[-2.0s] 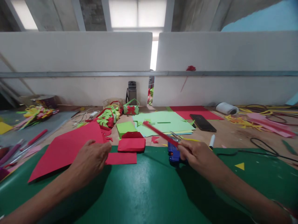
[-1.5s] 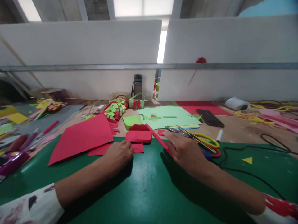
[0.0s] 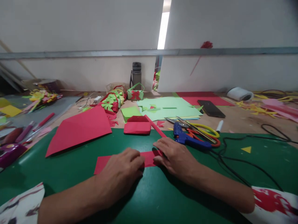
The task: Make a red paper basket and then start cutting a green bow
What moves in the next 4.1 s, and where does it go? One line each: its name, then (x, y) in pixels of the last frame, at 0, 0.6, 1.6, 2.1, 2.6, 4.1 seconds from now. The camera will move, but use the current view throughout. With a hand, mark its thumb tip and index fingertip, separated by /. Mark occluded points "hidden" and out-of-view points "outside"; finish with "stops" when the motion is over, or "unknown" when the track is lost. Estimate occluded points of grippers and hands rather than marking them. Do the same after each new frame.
red paper strip: (130, 162) (137, 156) (149, 142) (146, 156) (148, 150) (140, 156)
left hand: (140, 170)/(142, 167) (131, 154)/(129, 159) (122, 144)/(122, 142) (128, 149)/(130, 145) (133, 162)/(136, 146) (129, 163)/(129, 172)
right hand: (156, 157)/(155, 152) (163, 155)/(161, 158) (179, 151)/(174, 140) (167, 164)/(163, 163) (168, 152)/(167, 157) (151, 167)/(152, 172)

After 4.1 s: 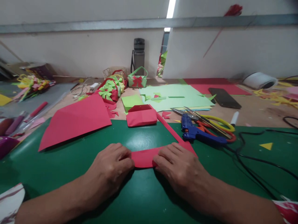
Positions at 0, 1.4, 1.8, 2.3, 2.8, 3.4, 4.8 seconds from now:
red paper strip: (147, 158) (140, 156) (141, 156) (142, 156) (145, 156) (146, 157) (157, 158)
left hand: (132, 161)/(132, 169) (124, 153)/(120, 162) (123, 153)/(120, 161) (123, 154)/(135, 146) (135, 163)/(149, 163) (101, 163)/(120, 162) (167, 213)/(161, 165)
right hand: (157, 166)/(158, 170) (159, 153)/(164, 162) (158, 153)/(164, 162) (158, 153)/(163, 159) (158, 154)/(163, 160) (160, 153)/(163, 159) (189, 157)/(195, 167)

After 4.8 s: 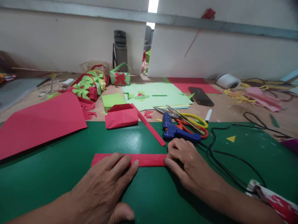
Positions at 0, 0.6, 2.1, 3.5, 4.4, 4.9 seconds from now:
red paper strip: (135, 160) (134, 160) (135, 160) (128, 161) (124, 158) (123, 157)
left hand: (140, 221)/(138, 167) outside/(143, 170) (141, 207)/(142, 174) (113, 163)/(114, 169) (101, 155)/(96, 164) (100, 155)/(95, 164)
right hand: (166, 156)/(172, 166) (167, 157)/(171, 164) (199, 174)/(180, 166) (147, 159)/(147, 168) (146, 150)/(150, 158) (145, 150)/(149, 158)

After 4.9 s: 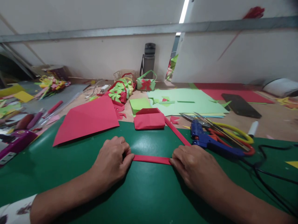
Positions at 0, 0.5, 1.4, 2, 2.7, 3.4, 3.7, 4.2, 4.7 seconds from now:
red paper strip: (152, 159) (155, 160) (151, 160) (161, 163) (160, 163) (160, 164) (161, 163) (162, 163) (164, 164)
left hand: (131, 153)/(127, 160) (144, 161)/(162, 164) (117, 162)/(131, 159) outside/(166, 170) outside/(171, 170) outside/(175, 167) outside/(175, 170) outside/(185, 169) (167, 212)/(161, 168)
right hand: (174, 157)/(178, 166) (173, 156)/(174, 162) (173, 156)/(174, 163) (190, 161)/(182, 159) (193, 163)/(184, 158) (196, 175)/(180, 166) (207, 181)/(192, 172) (214, 184)/(193, 173) (211, 180)/(192, 174)

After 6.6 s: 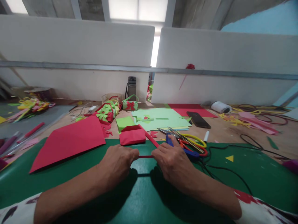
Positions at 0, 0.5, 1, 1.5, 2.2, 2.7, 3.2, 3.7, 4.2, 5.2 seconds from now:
narrow folded red paper strip: (150, 138) (150, 138) (150, 138) (150, 138) (150, 138) (150, 138) (150, 138) (152, 139) (146, 137) (158, 152)
red paper strip: (146, 157) (146, 152) (150, 161) (145, 156) (149, 152) (169, 148) (148, 127) (116, 126) (119, 140) (119, 140)
left hand: (126, 158)/(131, 163) (123, 150)/(126, 157) (135, 164)/(139, 167) unknown
right hand: (160, 154)/(156, 161) (171, 148)/(163, 149) (161, 160)/(157, 169) (170, 162)/(165, 168) (172, 156)/(164, 143) (158, 156)/(157, 164) (164, 156)/(166, 162) (159, 149)/(156, 139) (160, 151)/(152, 143) (152, 160)/(159, 166)

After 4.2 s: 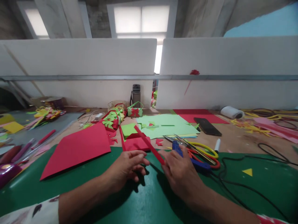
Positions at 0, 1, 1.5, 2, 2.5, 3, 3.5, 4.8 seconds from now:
narrow folded red paper strip: (150, 146) (164, 162) (167, 160) (156, 165) (156, 165) (156, 165) (152, 161) (175, 145)
red paper basket body: (137, 144) (137, 144) (138, 148) (147, 148) (156, 145) (134, 135) (137, 138) (154, 146)
left hand: (144, 155)/(145, 155) (138, 135)/(139, 137) (144, 144)/(144, 143) (143, 147)/(139, 147) (154, 155)/(148, 154) (131, 137)/(125, 134) (132, 142)/(132, 144) (157, 152)/(157, 167)
right hand: (165, 162)/(157, 152) (157, 172)/(166, 178) (160, 171)/(167, 177) (160, 165)/(163, 173) (161, 168)/(158, 164) (161, 167)/(159, 170) (156, 175)/(150, 175) (180, 116)/(184, 121)

